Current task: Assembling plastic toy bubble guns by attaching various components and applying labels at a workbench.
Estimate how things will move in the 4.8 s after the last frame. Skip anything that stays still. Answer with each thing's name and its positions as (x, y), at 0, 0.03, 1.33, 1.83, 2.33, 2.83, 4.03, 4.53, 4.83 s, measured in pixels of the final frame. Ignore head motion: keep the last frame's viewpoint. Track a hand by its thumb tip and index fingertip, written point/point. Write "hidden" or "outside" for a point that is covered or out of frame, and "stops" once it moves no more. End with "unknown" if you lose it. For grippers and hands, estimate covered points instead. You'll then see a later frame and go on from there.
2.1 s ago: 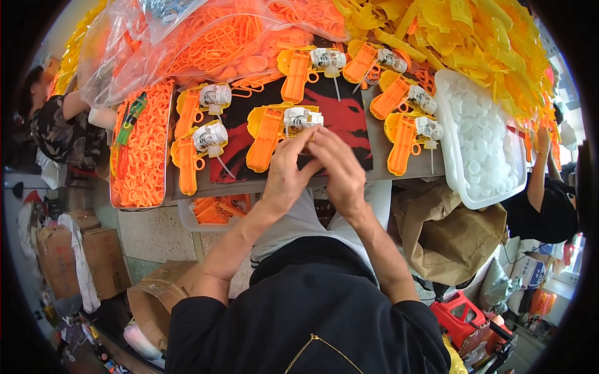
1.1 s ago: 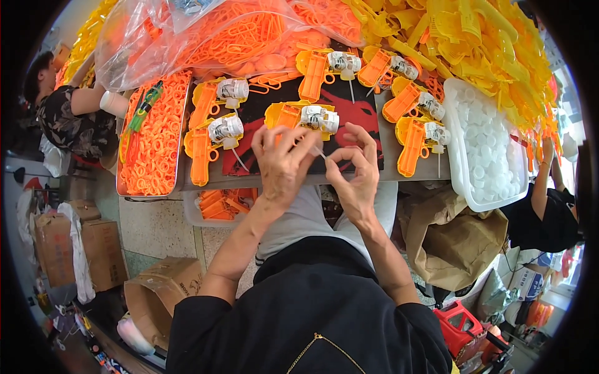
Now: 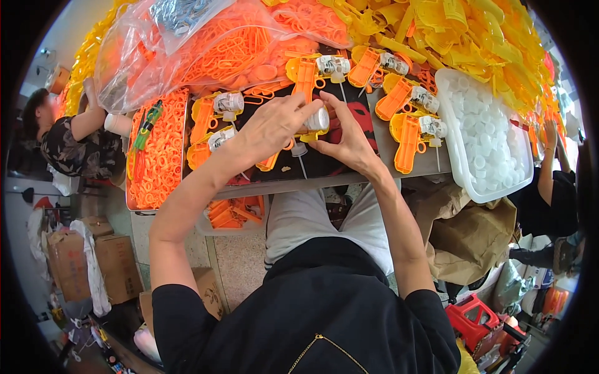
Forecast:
orange and yellow bubble gun: (294, 131) (293, 131) (294, 129) (295, 134) (293, 128) (292, 128) (292, 125) (286, 142) (264, 114)
small translucent white cap: (299, 150) (299, 150) (299, 150) (299, 150) (316, 160) (313, 163) (322, 141) (312, 154) (288, 118)
left hand: (298, 128)/(317, 105) (297, 128)/(316, 104) (304, 131)/(311, 105) (307, 149)/(304, 117) (309, 166)/(310, 150) (302, 161)/(303, 150) (306, 154)/(307, 135) (282, 183)/(297, 158) (268, 150)/(275, 126)
right hand: (312, 146)/(319, 95) (312, 145)/(319, 94) (316, 140)/(322, 96) (312, 129)/(318, 111) (311, 129)/(314, 112) (312, 131)/(314, 112) (310, 130)/(313, 114) (345, 105)/(347, 98) (331, 125)/(332, 115)

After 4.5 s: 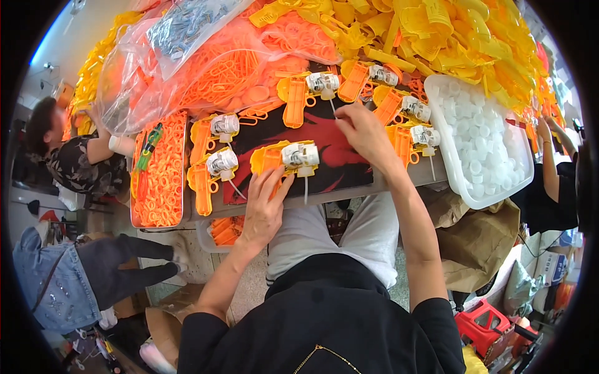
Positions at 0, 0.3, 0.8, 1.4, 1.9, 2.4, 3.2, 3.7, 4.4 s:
orange and yellow bubble gun: (279, 161) (257, 135) stops
orange and yellow bubble gun: (363, 77) (363, 77) (363, 77) (358, 78) (352, 70) (310, 142) (317, 139) (328, 138) (328, 138)
small translucent white cap: (305, 171) (281, 137) stops
small translucent white cap: hidden hidden hidden hidden hidden hidden hidden (358, 137) (369, 150)
left hand: (278, 200)/(291, 176) (264, 169)/(269, 146) (366, 115)/(371, 103) (358, 94)/(358, 61) (360, 85)/(358, 57) (309, 166)/(317, 120) (307, 190)/(310, 184) (341, 143)/(339, 137) (354, 149)/(353, 144)
right hand: (336, 122)/(338, 114) (324, 142)/(324, 132) (413, 203)/(410, 197) (399, 192)/(401, 179) (386, 185)/(391, 165) (435, 168)/(435, 154) (448, 110)/(444, 109) (374, 133)/(356, 124) (382, 136)/(362, 145)

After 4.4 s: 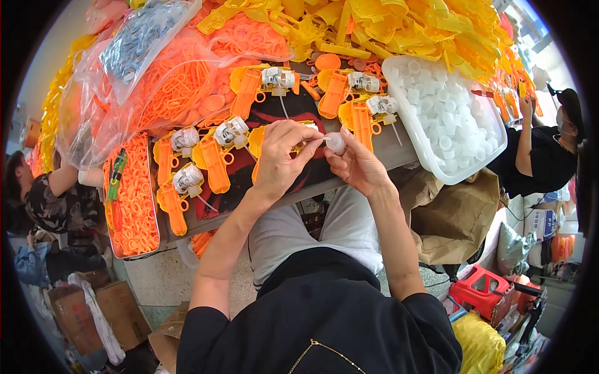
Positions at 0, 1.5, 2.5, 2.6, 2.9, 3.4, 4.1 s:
orange and yellow bubble gun: (290, 137) (278, 140) (278, 136) (278, 137) (282, 136) (283, 137) (283, 141)
small translucent white cap: (334, 142) (292, 166) (304, 154) (304, 154) (311, 154) stops
left hand: (318, 144)/(316, 139) (291, 171)/(290, 153) (298, 156)/(303, 147) (298, 157)/(303, 147) (301, 159)/(308, 151) (292, 160)/(297, 151) (276, 188)/(290, 161)
right hand: (346, 127)/(326, 138) (319, 146)/(326, 137) (299, 137)/(297, 119) (299, 137)/(297, 120) (299, 138)/(296, 120) (297, 138)/(294, 121) (283, 91)/(283, 67)

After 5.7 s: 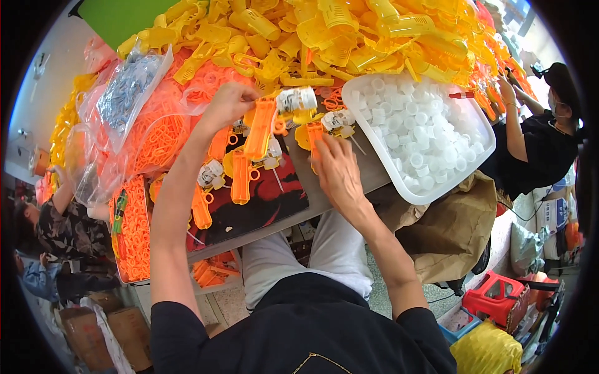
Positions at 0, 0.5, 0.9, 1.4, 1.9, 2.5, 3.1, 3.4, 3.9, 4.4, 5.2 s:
orange and yellow bubble gun: (274, 112) (264, 212) (271, 182) (267, 179) (265, 178) (265, 178) (262, 181) (263, 177) (265, 175) (265, 173) (261, 175)
small translucent white cap: hidden hidden (308, 107) (311, 198) (307, 198) (306, 196) (292, 210) (274, 198) (269, 202) (287, 190) (285, 187)
left hand: (250, 108)/(254, 102) (239, 204)/(241, 197) (245, 174)/(246, 167) (268, 233)/(273, 223) (288, 204)/(288, 199) (298, 200)/(295, 196) (293, 214)/(294, 197) (274, 202)/(275, 186) (269, 208)/(270, 193) (281, 196)/(289, 186) (271, 199)/(271, 184)
right hand: (314, 162)/(313, 139) (321, 93)/(320, 94) (312, 107)/(316, 106) (320, 201)/(311, 183) (320, 198)/(308, 181) (313, 199)/(307, 181) (297, 211)/(299, 205) (293, 226)/(295, 223) (279, 172)/(282, 153) (280, 174)/(281, 157) (275, 177)/(278, 158)

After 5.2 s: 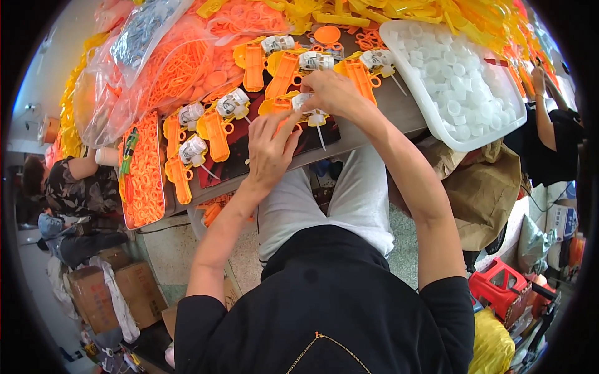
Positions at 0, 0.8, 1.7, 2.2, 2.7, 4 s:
orange and yellow bubble gun: (289, 108) (294, 114) (295, 117) (288, 121) (280, 121) (281, 130)
small translucent white cap: (316, 119) (311, 124) (312, 129) (312, 130) (306, 129) hidden
left hand: (299, 131)/(301, 114) (294, 116)/(304, 100) (299, 128)/(303, 106) (299, 144)/(304, 128) (283, 136)/(282, 115) (288, 133)/(296, 105)
right hand: (304, 111)/(308, 92) (323, 127)/(317, 85) (314, 128)/(316, 95) (315, 26)/(308, 16) (290, 4)/outside (319, 134)/(313, 92)

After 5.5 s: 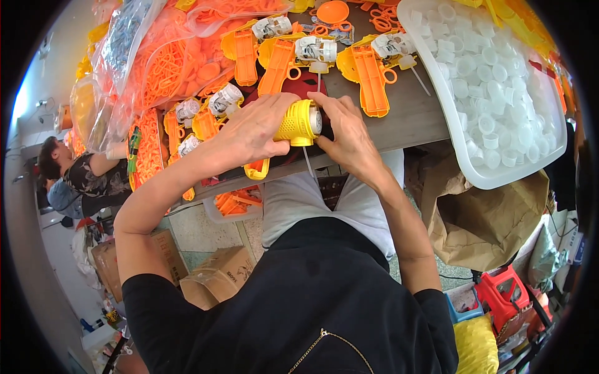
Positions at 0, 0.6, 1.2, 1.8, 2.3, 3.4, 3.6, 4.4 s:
right hand: (321, 137)/(311, 94) (323, 139)/(312, 94) (322, 110)/(321, 104) stops

